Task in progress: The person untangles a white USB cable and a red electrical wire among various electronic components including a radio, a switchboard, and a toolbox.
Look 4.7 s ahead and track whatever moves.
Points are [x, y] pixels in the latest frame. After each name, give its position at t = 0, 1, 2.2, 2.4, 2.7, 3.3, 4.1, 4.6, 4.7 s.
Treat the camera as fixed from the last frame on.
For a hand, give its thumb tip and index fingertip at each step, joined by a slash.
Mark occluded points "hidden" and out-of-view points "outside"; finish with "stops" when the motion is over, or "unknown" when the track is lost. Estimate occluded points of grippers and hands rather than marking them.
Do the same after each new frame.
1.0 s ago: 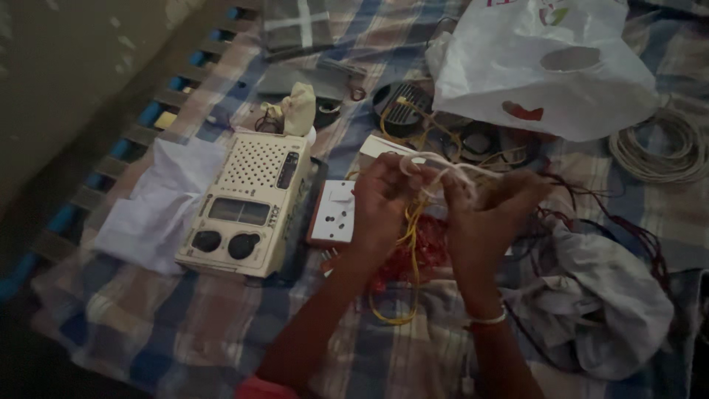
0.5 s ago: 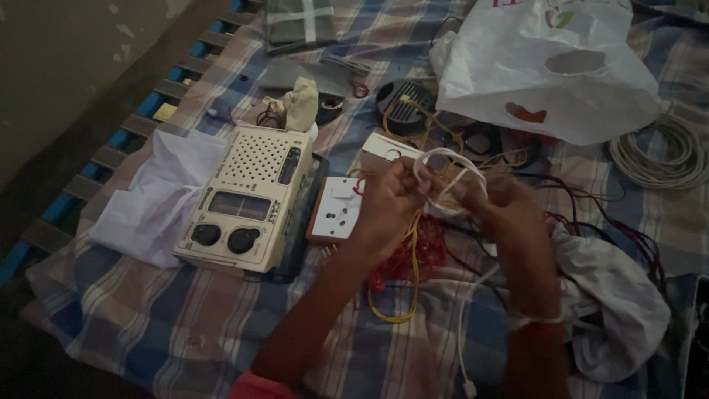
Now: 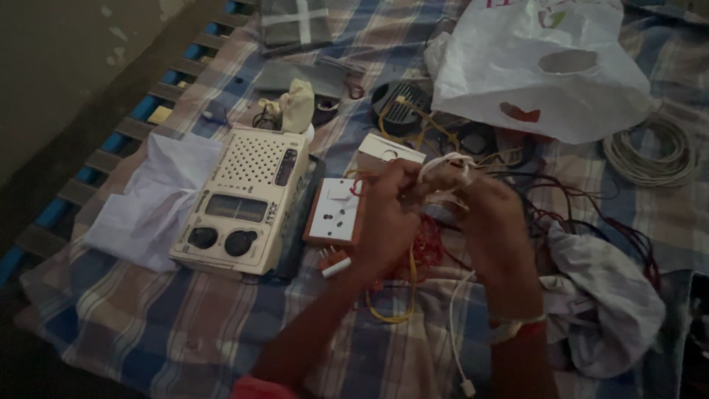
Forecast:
white USB cable: [446, 175] [407, 188] [413, 168] [402, 162] [411, 144] [412, 146] [384, 148] [430, 207] [439, 214]
left hand: [421, 196]/[424, 176] [383, 156]/[378, 152] [399, 161]/[393, 155] [378, 152]/[371, 148] [378, 151]/[372, 146] [397, 161]/[391, 157] [374, 151]/[367, 150] [427, 190]/[422, 184] [434, 193]/[426, 187]
right hand: [467, 175]/[445, 173] [492, 235]/[465, 224] [452, 208]/[435, 201] [536, 284]/[503, 288] [535, 236]/[519, 236] [395, 213]/[397, 206] [416, 203]/[418, 206] [425, 199]/[424, 189] [430, 195]/[423, 180]

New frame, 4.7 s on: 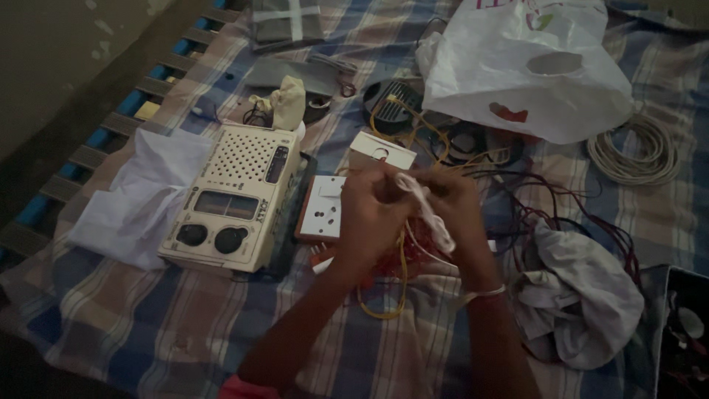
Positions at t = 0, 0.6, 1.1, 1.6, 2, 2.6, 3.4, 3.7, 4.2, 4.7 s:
white USB cable: [427, 211] [406, 206] [394, 195] [411, 196] [410, 199] [420, 196] [415, 179] [403, 180] [403, 177] [397, 168]
left hand: [422, 190]/[414, 184] [407, 182]/[396, 180] [392, 179]/[393, 167] [402, 193]/[401, 188] [398, 178]/[412, 183] [404, 182]/[410, 170] [380, 173]/[392, 151] [379, 166]/[387, 143] [382, 164]/[386, 144] [361, 161]/[367, 152]
right hand: [418, 193]/[411, 178] [445, 170]/[437, 163] [424, 195]/[420, 188] [424, 181]/[432, 174] [420, 192]/[417, 180] [438, 186]/[428, 200] [453, 203]/[439, 176] [502, 186]/[461, 156] [498, 235]/[494, 187] [575, 190]/[552, 200]

